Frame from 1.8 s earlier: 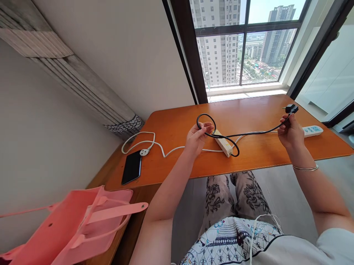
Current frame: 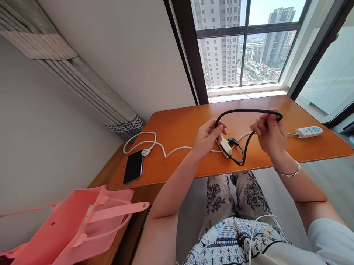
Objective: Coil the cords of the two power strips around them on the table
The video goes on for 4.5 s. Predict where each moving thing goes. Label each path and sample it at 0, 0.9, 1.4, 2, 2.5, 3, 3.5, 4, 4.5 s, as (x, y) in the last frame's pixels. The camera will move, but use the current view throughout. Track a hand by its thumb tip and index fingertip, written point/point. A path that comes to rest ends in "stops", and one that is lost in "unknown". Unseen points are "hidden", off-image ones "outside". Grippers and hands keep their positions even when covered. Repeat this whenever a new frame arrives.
yellow power strip with black cord: (224, 145) (224, 144) (226, 142) (335, 132) (323, 137) (319, 138) (319, 138) (321, 139) (286, 137)
white and blue power strip with white cord: (309, 132) (309, 132) (309, 132) (309, 132) (309, 132) (309, 132) (310, 130) (314, 130) (292, 127)
left hand: (225, 126)/(226, 128) (212, 111)/(215, 113) (183, 104)/(189, 100) (159, 114)/(157, 113) (178, 135)/(175, 138) (186, 137)/(184, 141) (199, 151)/(199, 147) (199, 129)/(198, 131) (218, 118)/(213, 120)
right hand: (274, 112)/(262, 120) (249, 141)/(240, 139) (234, 151)/(233, 140) (320, 138)/(318, 131) (303, 144)/(300, 139) (259, 150)/(253, 140) (240, 150)/(236, 146) (241, 127)/(245, 127) unknown

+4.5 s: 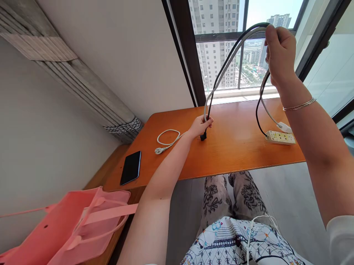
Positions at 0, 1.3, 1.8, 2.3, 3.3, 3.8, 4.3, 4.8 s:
yellow power strip with black cord: (281, 138) (228, 149) (226, 149) (220, 152) (208, 146) (219, 140) (232, 162) (232, 164)
white and blue power strip with white cord: (285, 128) (227, 137) (225, 138) (220, 140) (217, 136) (215, 133) (225, 142) (235, 151)
left hand: (215, 120)/(211, 121) (218, 122)/(215, 127) (214, 129)/(211, 133) (205, 130)/(202, 137) (194, 114)/(192, 127) (206, 111)/(205, 123) unknown

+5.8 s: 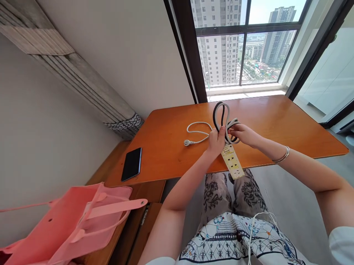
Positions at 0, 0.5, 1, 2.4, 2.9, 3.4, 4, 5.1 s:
yellow power strip with black cord: (232, 162) (232, 162) (225, 165) (224, 165) (232, 168) (233, 171) (232, 169) (232, 168)
left hand: (223, 123)/(228, 134) (216, 116)/(228, 133) (226, 121)/(230, 130) (233, 134)/(226, 126) (231, 133)/(232, 122) (228, 134)/(228, 132) (227, 133)/(226, 131) (227, 128)/(227, 128)
right hand: (228, 132)/(222, 132) (230, 129)/(224, 111) (227, 132)/(217, 126) (231, 133)/(225, 133) (233, 134)/(230, 130) (235, 135)/(233, 135) (235, 129)/(237, 124) (242, 128)/(238, 128)

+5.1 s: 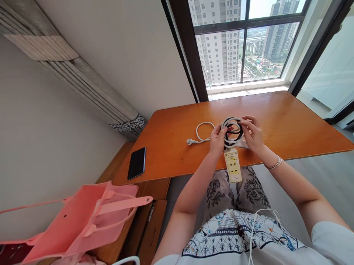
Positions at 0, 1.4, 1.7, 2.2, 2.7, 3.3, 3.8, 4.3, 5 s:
yellow power strip with black cord: (233, 165) (237, 181) (245, 160) (235, 160) (241, 154) (245, 147) (256, 132) (240, 145) (239, 153)
white and blue power strip with white cord: (242, 144) (257, 152) (245, 143) (239, 139) (249, 134) (254, 133) (264, 123) (242, 132) (246, 136)
left hand: (227, 125)/(228, 125) (245, 137)/(249, 130) (241, 122)/(241, 115) (233, 120)/(232, 110) (206, 138)/(207, 129) (188, 134)/(188, 139) (141, 121)/(149, 125) (211, 93)/(210, 102) (225, 111)/(225, 100)
right hand: (242, 125)/(239, 125) (281, 40)/(267, 72) (244, 114)/(243, 108) (236, 117)/(232, 109) (245, 103)/(247, 101) (255, 100)/(259, 102) (279, 85)/(281, 91) (230, 104)/(230, 93) (226, 106)/(226, 105)

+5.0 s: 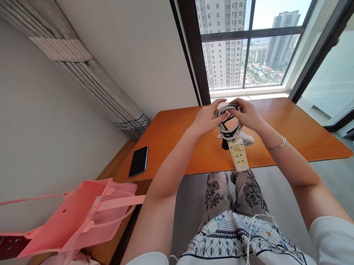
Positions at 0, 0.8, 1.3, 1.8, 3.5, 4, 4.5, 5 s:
yellow power strip with black cord: (238, 155) (234, 154) (230, 141) (237, 149) (212, 134) (212, 135) (188, 129) (173, 131)
white and blue power strip with white cord: (246, 138) (233, 143) (234, 136) (234, 143) (214, 141) (218, 137) (184, 127) (168, 128)
left hand: (227, 114)/(227, 104) (220, 115)/(219, 115) (220, 110)/(217, 115) (228, 110)/(228, 109) (212, 137)/(207, 127) (215, 150)/(215, 133) (187, 140)/(186, 128) (177, 138)/(168, 127)
right hand: (228, 109)/(228, 109) (259, 101)/(253, 96) (226, 156)/(219, 157) (223, 154)/(221, 123) (212, 121)/(214, 124) (216, 131)/(215, 134) (224, 129)/(223, 131) (224, 136)/(223, 135)

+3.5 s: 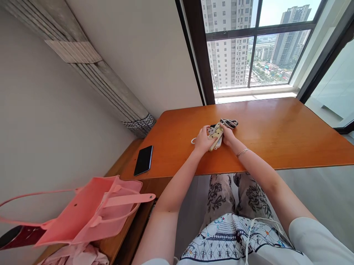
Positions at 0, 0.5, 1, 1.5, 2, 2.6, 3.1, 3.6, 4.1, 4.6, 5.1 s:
yellow power strip with black cord: (216, 135) (216, 136) (192, 129) (177, 130) (178, 132) (178, 136) stops
white and blue power strip with white cord: (217, 143) (222, 139) (188, 128) (173, 127) (173, 129) (171, 133) stops
left hand: (216, 138)/(211, 127) (219, 151)/(219, 133) (191, 140)/(190, 128) (181, 137)/(173, 127) (184, 142)/(179, 129) (221, 136)/(223, 131) (216, 135)/(217, 132) (218, 138)/(221, 137) stops
right hand: (216, 122)/(218, 125) (220, 132)/(219, 135) (228, 130)/(228, 131) (228, 137)/(227, 136) (228, 137)/(227, 137) (232, 135)/(230, 133) (231, 136)/(229, 135) (230, 139)/(227, 140) stops

